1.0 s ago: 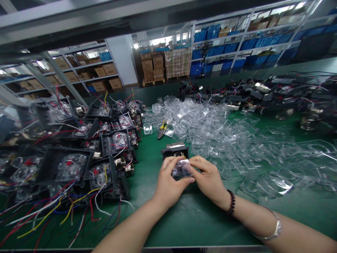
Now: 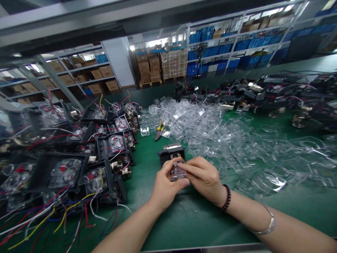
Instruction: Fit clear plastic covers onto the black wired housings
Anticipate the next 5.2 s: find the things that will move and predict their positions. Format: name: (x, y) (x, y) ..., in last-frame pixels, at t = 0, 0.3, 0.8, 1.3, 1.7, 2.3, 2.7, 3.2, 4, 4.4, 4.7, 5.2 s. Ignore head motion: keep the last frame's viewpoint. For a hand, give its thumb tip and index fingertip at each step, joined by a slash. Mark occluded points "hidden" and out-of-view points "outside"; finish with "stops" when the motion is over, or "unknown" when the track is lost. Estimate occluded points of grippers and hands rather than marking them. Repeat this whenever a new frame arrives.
left hand: (191, 180)/(182, 159) (190, 180)/(181, 159) (190, 179)/(181, 159) (191, 182)/(183, 159) (190, 181)/(182, 158) (191, 183)/(183, 160) (187, 174)/(179, 156) (191, 181)/(178, 163) (189, 177)/(176, 160) stops

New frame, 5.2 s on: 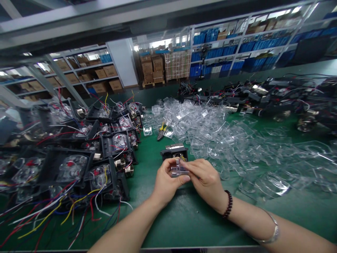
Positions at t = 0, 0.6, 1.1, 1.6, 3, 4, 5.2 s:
clear plastic cover: (179, 169) (180, 169) (180, 168) (181, 171) (182, 168) (184, 171) (186, 173)
left hand: (192, 177)/(179, 161) (194, 179)/(181, 161) (190, 174)/(182, 159) (194, 179)/(182, 161) (190, 175)/(178, 160) (194, 181)/(181, 163) (185, 172)/(183, 163)
right hand: (188, 169)/(177, 164) (185, 164)/(188, 165) (186, 165)/(187, 157) (185, 165)/(192, 161) (188, 163)/(187, 165) (187, 163)/(187, 165) (187, 163)/(185, 164)

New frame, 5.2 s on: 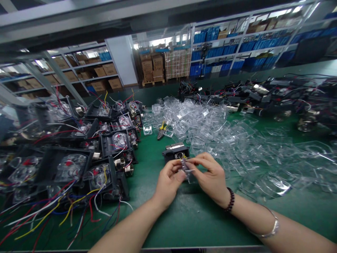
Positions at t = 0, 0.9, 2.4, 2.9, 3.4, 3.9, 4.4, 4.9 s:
left hand: (186, 171)/(184, 163) (171, 161)/(172, 164) (193, 180)/(181, 167) (193, 178)/(182, 164) (178, 166)/(179, 166) (172, 163)/(175, 165) (172, 160)/(174, 162) (173, 161)/(175, 164)
right hand: (188, 163)/(185, 163) (187, 164)/(185, 167) (187, 166)/(185, 168) (185, 166)/(182, 166) (183, 168)/(182, 169) (183, 175)/(181, 155) (179, 177)/(179, 159) (176, 180)/(177, 158)

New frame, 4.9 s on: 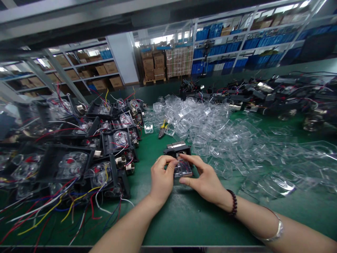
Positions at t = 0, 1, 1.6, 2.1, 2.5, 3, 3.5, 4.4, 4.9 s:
left hand: (174, 160)/(177, 163) (175, 158)/(175, 159) (174, 157)/(175, 160) (176, 159)/(176, 162) (176, 159)/(176, 162) (178, 159)/(177, 162) (176, 159)/(175, 161) (178, 161)/(179, 163) (183, 164)/(183, 163)
right hand: (178, 179)/(179, 157) (179, 179)/(179, 155) (186, 165)/(185, 169) (186, 167)/(186, 171) (185, 168)/(185, 173) (186, 168)/(183, 169) (184, 169)/(178, 165) (187, 166)/(185, 166) (186, 165)/(189, 162)

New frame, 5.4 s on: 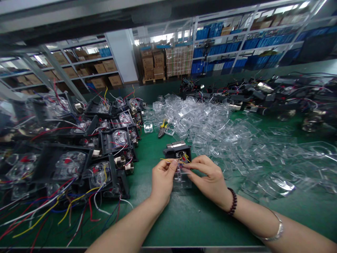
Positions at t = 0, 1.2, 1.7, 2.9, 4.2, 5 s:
left hand: (178, 159)/(177, 162) (174, 157)/(178, 162) (187, 172)/(190, 175) (170, 156)/(172, 164) (173, 159)/(177, 164) (191, 174)/(180, 162)
right hand: (185, 169)/(182, 168) (188, 164)/(189, 167) (188, 161)/(190, 166) (183, 170)/(180, 171) (184, 170)/(185, 176) (188, 166)/(189, 173)

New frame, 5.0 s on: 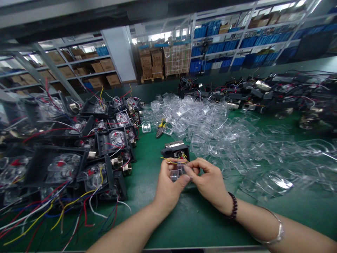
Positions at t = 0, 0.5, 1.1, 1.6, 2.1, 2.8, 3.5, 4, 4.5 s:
left hand: (189, 175)/(178, 163) (195, 178)/(177, 161) (189, 174)/(178, 162) (178, 163)/(179, 161) (174, 159)/(175, 164) (174, 159)/(175, 164) (170, 156)/(171, 163) (178, 162)/(176, 160) (167, 158)/(158, 152)
right hand: (186, 166)/(188, 174) (186, 166)/(188, 172) (189, 164)/(190, 171) (186, 164)/(187, 170) (186, 167)/(186, 172) (184, 168)/(185, 174) (183, 172)/(182, 175) (187, 165)/(183, 166) (185, 166)/(180, 166)

